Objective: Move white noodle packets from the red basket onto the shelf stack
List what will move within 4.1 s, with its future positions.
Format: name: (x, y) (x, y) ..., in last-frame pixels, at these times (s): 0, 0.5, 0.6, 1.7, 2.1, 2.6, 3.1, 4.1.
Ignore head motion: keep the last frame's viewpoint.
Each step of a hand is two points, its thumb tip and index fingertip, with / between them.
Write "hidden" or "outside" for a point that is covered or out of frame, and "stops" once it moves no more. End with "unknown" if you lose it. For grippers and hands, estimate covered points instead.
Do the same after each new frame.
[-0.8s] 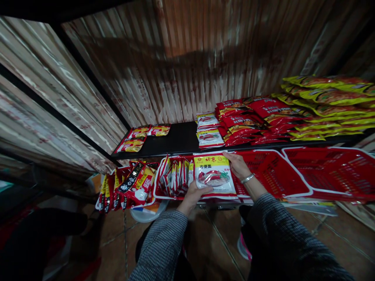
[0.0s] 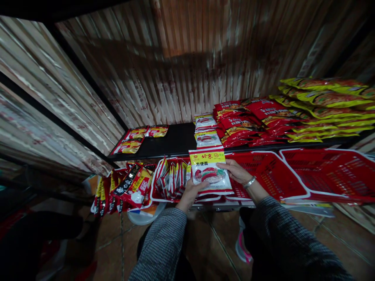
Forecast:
white noodle packet with yellow top: (210, 172) (201, 170) (201, 170) (200, 173) (205, 171) (218, 168) (214, 161) (200, 154)
left hand: (210, 183)/(206, 174) (203, 179)/(198, 173) (200, 178)/(196, 173) (199, 178)/(192, 169) (205, 179)/(199, 171) (218, 179)/(212, 170) (215, 170)/(208, 164) (202, 166)/(199, 160)
right hand: (216, 165)/(212, 164) (211, 171)/(207, 169) (210, 171)/(207, 169) (209, 168)/(206, 167) (213, 160)/(211, 163) (222, 152)/(222, 154) (224, 151)/(221, 152) (212, 159)/(210, 160)

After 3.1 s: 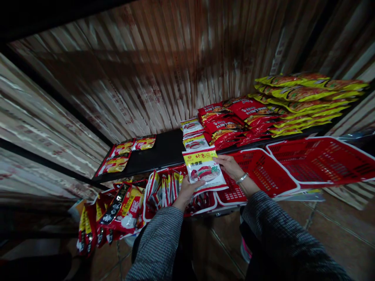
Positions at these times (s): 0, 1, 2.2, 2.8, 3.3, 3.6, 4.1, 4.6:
white noodle packet with yellow top: (204, 170) (189, 165) (195, 170) (205, 177) (210, 184) (216, 194) (210, 182) (192, 165)
left hand: (206, 181)/(200, 173) (193, 179)/(189, 172) (195, 179)/(192, 172) (204, 189)/(200, 179) (207, 196)/(204, 186) (211, 205)/(209, 194) (205, 192)/(203, 186) (193, 176)/(190, 170)
right hand: (213, 159)/(211, 160) (202, 170)/(200, 169) (202, 170)/(200, 169) (211, 161)/(208, 161) (215, 159)/(214, 157) (211, 167)/(210, 168) (218, 160)/(218, 154) (206, 171)/(204, 170)

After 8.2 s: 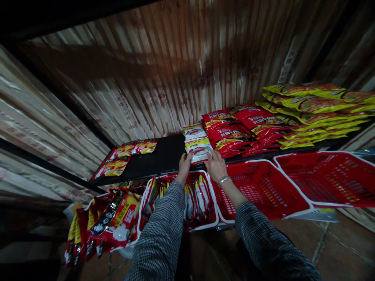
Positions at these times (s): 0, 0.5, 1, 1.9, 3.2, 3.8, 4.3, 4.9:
white noodle packet with yellow top: hidden hidden hidden hidden (151, 187) (193, 193) (201, 192) (214, 209)
right hand: (206, 161)/(207, 153) (206, 163)/(206, 154) (206, 163)/(206, 154) (201, 188)/(198, 184) (177, 181)/(177, 174) (197, 171)/(198, 174) (212, 167)/(210, 170) (203, 175)/(206, 181)

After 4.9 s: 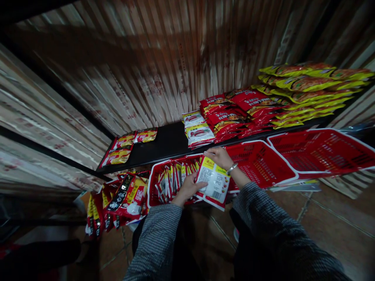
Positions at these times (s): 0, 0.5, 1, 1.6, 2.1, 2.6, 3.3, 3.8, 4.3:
white noodle packet with yellow top: (213, 182) (198, 172) (192, 168) (199, 168) (196, 166) (203, 167) (212, 182) (195, 162) (193, 162)
left hand: (208, 186)/(206, 176) (193, 178)/(191, 170) (189, 175)/(185, 168) (190, 172)/(197, 170) (181, 165)/(192, 161) (197, 175)/(195, 168) (207, 185)/(206, 178) (191, 171)/(187, 163) (190, 170)/(186, 163)
right hand: (202, 155)/(205, 160) (211, 153)/(212, 155) (204, 155)/(203, 157) (199, 153)/(193, 156) (200, 150)/(200, 149) (211, 144)/(212, 145) (202, 153)/(202, 156) (206, 150)/(204, 153) (202, 152)/(200, 154)

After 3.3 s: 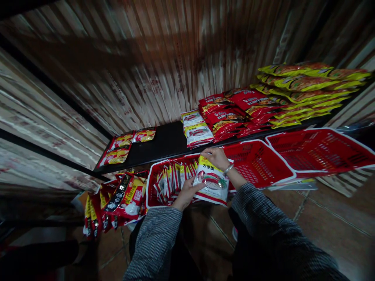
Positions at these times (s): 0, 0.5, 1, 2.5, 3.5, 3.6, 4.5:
white noodle packet with yellow top: (212, 181) (195, 161) (193, 161) (188, 154) (189, 156) (189, 156) (190, 165)
left hand: (206, 185)/(206, 178) (190, 171)/(187, 163) (189, 169)/(185, 163) (190, 170)/(183, 160) (187, 167)/(183, 162) (187, 168)/(184, 163) (182, 164)/(180, 161)
right hand: (202, 152)/(201, 155) (206, 149)/(203, 152) (201, 152)/(200, 153) (200, 168)/(194, 155) (201, 168)/(195, 157) (201, 166)/(195, 158) (200, 165)/(195, 162)

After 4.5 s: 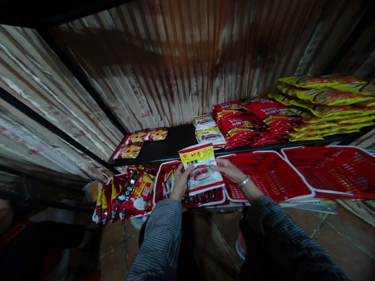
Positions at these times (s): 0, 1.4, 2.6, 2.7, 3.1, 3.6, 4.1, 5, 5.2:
white noodle packet with yellow top: (201, 168) (211, 162) (218, 168) (216, 168) (204, 157) (205, 151) (201, 154) (192, 155) (192, 155)
left hand: (193, 166)/(191, 163) (208, 178)/(204, 169) (216, 178)/(211, 171) (214, 177)/(209, 171) (204, 165)/(200, 161) (202, 160)/(197, 156) (193, 145)/(192, 147) (189, 150)/(187, 147) (189, 151)/(187, 147)
right hand: (211, 169)/(206, 165) (220, 157)/(216, 155) (223, 153)/(220, 152) (224, 152)/(220, 152) (214, 163)/(210, 160) (216, 159)/(211, 155) (211, 162)/(207, 157) (206, 167)/(202, 163) (205, 168)/(201, 164)

